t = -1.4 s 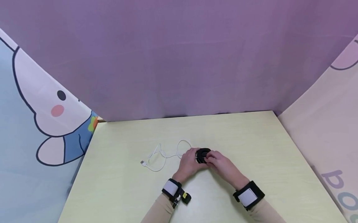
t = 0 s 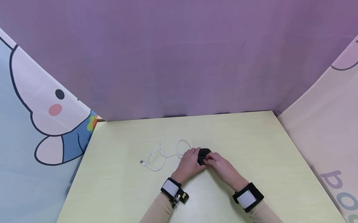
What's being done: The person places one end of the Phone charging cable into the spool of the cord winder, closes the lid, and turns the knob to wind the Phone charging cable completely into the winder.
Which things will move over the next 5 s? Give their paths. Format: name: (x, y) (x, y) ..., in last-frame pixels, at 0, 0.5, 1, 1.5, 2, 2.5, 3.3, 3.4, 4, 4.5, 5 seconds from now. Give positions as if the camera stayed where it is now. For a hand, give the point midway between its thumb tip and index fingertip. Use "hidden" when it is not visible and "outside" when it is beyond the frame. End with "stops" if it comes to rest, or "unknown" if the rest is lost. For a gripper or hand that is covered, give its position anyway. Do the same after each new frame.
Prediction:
left hand: (203, 157) (203, 157) (202, 158) (202, 157) (203, 158) (203, 158) (201, 158) (201, 158) (197, 153) (197, 156) (198, 152)
right hand: (205, 164) (205, 165) (205, 165) (205, 166) (205, 158) (207, 157) (206, 157) (206, 158) (207, 153) (206, 150) (202, 153)

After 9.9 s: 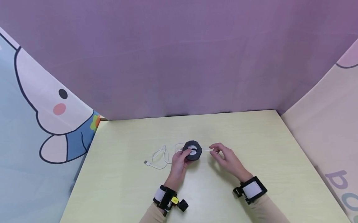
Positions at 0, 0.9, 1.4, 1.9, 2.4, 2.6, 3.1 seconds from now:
right hand: (210, 151) (205, 154) (209, 153) (212, 153) (217, 151) stops

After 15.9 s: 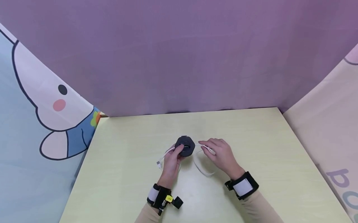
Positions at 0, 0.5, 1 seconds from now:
white phone charging cable: (204, 147) (197, 155) (199, 154)

